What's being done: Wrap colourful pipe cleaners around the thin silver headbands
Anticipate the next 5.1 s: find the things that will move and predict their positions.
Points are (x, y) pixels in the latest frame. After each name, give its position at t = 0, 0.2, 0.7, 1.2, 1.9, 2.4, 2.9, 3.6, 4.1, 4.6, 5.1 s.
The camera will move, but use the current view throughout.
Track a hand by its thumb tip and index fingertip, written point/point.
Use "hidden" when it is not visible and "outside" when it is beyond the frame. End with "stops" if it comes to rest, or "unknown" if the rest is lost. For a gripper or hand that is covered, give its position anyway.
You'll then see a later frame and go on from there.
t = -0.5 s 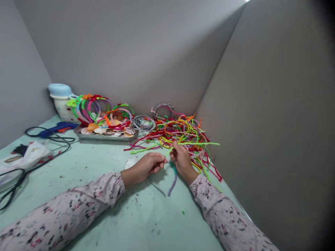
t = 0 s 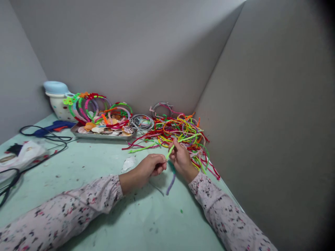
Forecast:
neon green pipe cleaner: (181, 140) (180, 140) (188, 137) (180, 138) (178, 140) (179, 139) (177, 141) (178, 145) (176, 151) (166, 157) (170, 157)
left hand: (164, 162)/(165, 169) (167, 162)/(167, 168) (169, 159)/(167, 163) (171, 161)/(171, 165) (171, 163)/(174, 165) (169, 163)/(175, 164) (169, 162)/(174, 164) (168, 161)/(168, 165) (172, 167)/(174, 171) (168, 161)/(168, 163) (170, 164)/(167, 167)
right hand: (175, 137)/(171, 147) (176, 137)/(172, 147) (173, 140)/(168, 149) (177, 139)/(170, 150) (176, 140)/(171, 151) (174, 141)/(169, 151) (175, 140)/(170, 151) (181, 138)/(177, 145) (180, 137)/(177, 145) (173, 141)/(169, 147) (176, 139)/(174, 145)

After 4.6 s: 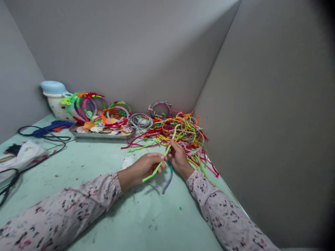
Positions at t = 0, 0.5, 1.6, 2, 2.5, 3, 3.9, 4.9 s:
neon green pipe cleaner: (165, 155) (168, 155) (149, 182) (148, 182) (148, 185) (146, 195) (142, 191) (143, 186)
right hand: (172, 140)/(168, 145) (175, 137)/(173, 143) (178, 136)/(174, 139) (175, 138)/(172, 138) (174, 139)/(177, 143) (165, 145)/(165, 149) (166, 146)/(166, 147) (171, 141)/(171, 144)

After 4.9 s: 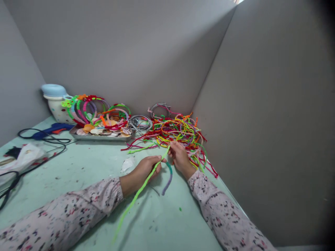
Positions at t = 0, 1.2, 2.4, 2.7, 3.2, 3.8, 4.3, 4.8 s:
neon green pipe cleaner: (142, 188) (167, 161) (184, 150) (193, 146) (190, 152) (185, 129) (183, 128) (183, 132)
left hand: (163, 157)/(167, 162) (168, 163)/(168, 167) (169, 164)/(170, 168) (174, 169)/(171, 175) (176, 173)/(174, 177) (165, 157)/(166, 162) (165, 158)/(164, 164) (154, 146)/(153, 150)
right hand: (170, 143)/(170, 146) (184, 136)/(185, 140) (206, 129)/(205, 134) (207, 128)/(206, 134) (205, 128)/(203, 132) (169, 143)/(169, 151) (168, 148)/(167, 150) (166, 147)/(167, 151)

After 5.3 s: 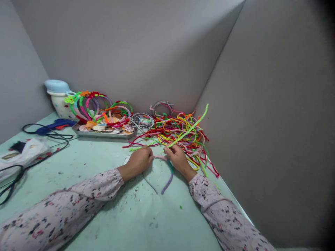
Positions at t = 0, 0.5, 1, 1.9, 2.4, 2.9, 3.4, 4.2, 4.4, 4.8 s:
neon green pipe cleaner: (189, 130) (188, 130) (191, 131) (191, 133) (197, 141) (207, 155) (211, 165) (211, 165) (213, 169) (212, 166)
left hand: (152, 156)/(152, 157) (157, 155)/(158, 157) (158, 151)/(159, 153) (159, 156)/(161, 156) (158, 155)/(160, 154) (158, 154)/(159, 160) stops
right hand: (166, 148)/(165, 150) (164, 150)/(164, 153) (163, 152)/(163, 152) (163, 153)/(162, 155) (162, 154)/(161, 155) (162, 156)/(161, 157) stops

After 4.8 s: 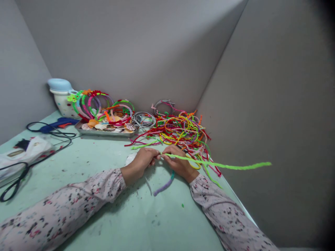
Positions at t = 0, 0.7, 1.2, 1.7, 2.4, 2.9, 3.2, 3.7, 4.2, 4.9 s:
neon green pipe cleaner: (215, 165) (212, 155) (206, 146) (179, 194) (172, 196) (164, 200) (164, 201) (202, 145) (193, 136) (186, 137)
left hand: (159, 152)/(160, 159) (159, 153)/(161, 155) (160, 152)/(161, 156) (157, 153)/(160, 155) (159, 153)/(161, 155) (158, 155)/(160, 158) (158, 153)/(158, 158) (159, 152)/(161, 153) stops

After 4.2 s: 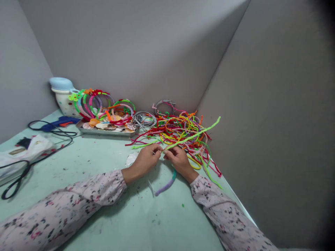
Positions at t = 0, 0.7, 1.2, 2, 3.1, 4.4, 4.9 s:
neon green pipe cleaner: (194, 136) (187, 138) (190, 137) (201, 147) (198, 143) (173, 135) (173, 134)
left hand: (161, 153)/(164, 154) (162, 152)/(164, 152) (163, 149)/(162, 154) (160, 156)/(158, 158) (159, 157)/(156, 157) (162, 154)/(159, 159) (165, 155)/(165, 161)
right hand: (165, 151)/(164, 151) (165, 150)/(165, 151) (165, 152)/(164, 152) (164, 156)/(163, 157) (164, 156)/(163, 159) (164, 151)/(165, 154) (163, 153)/(166, 154)

